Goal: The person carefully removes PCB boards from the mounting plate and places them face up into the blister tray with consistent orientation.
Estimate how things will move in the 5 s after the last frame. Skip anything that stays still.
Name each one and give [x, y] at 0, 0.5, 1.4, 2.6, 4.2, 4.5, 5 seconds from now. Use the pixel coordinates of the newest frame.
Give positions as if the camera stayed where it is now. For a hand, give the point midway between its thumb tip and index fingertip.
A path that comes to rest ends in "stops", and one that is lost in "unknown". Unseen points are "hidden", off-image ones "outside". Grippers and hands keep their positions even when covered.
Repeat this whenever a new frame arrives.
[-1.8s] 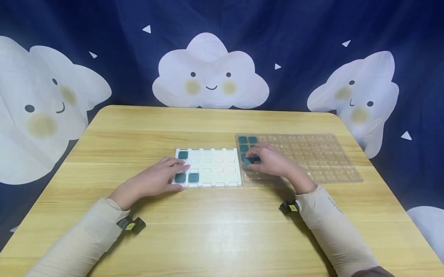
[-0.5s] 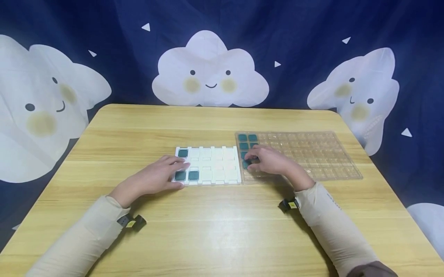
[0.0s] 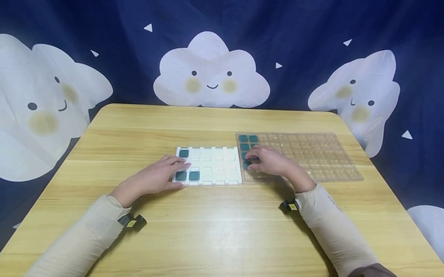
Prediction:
right hand: [245, 164] [239, 163] [208, 165] [192, 178] [191, 178] [191, 177] [193, 174]

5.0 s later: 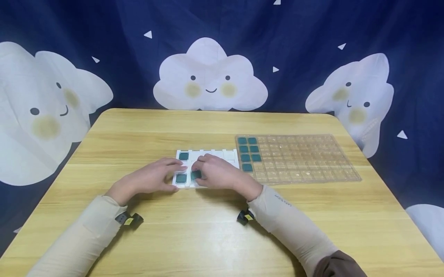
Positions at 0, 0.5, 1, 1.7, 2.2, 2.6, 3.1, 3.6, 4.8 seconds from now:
small green square PCB board: [196, 175] [200, 171] [207, 169] [215, 168] [221, 168] [227, 166] [241, 161] [253, 158] [259, 166]
right hand: [193, 176] [197, 172] [204, 170] [213, 169] [219, 169] [225, 167] [236, 163] [246, 161] [257, 168]

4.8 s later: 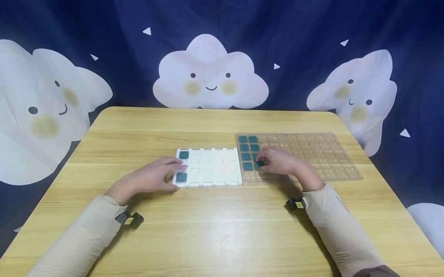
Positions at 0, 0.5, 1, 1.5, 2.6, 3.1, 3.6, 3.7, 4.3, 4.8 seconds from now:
right hand: [258, 167] [257, 166] [251, 163] [236, 159] [202, 155] [191, 155] [185, 155] [184, 155] [180, 157] [179, 157]

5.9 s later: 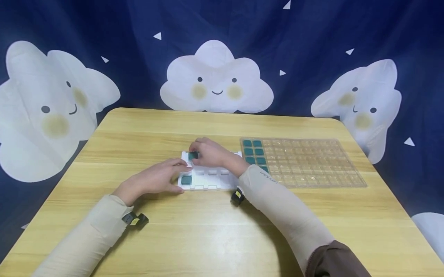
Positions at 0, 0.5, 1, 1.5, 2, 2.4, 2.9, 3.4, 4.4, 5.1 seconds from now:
small green square PCB board: [193, 155] [199, 157] [206, 157] [216, 158] [225, 159] [231, 161] [238, 164] [248, 167] [254, 179] [254, 180]
right hand: [189, 157] [195, 158] [203, 158] [212, 159] [222, 160] [228, 162] [235, 165] [245, 169] [251, 181] [250, 176]

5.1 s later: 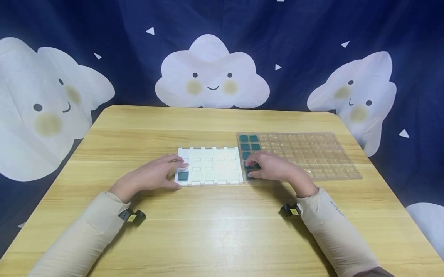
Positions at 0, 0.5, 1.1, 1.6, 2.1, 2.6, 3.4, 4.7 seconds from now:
small green square PCB board: [183, 176] [183, 176] [183, 176] [183, 176] [183, 176] [183, 176] [183, 176] [193, 176]
right hand: [246, 171] [239, 171] [214, 169] [196, 172] [186, 174] [182, 177] [180, 179] [189, 178]

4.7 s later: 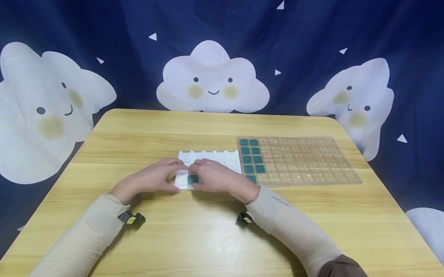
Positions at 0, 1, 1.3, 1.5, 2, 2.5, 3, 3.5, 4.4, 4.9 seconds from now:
small green square PCB board: [193, 179] [203, 177] [207, 176] [210, 174] [220, 171] [226, 171] [236, 169] [248, 169] [262, 175] [262, 177]
right hand: [190, 181] [200, 178] [204, 176] [207, 175] [217, 173] [224, 173] [234, 171] [244, 171] [260, 177] [261, 179]

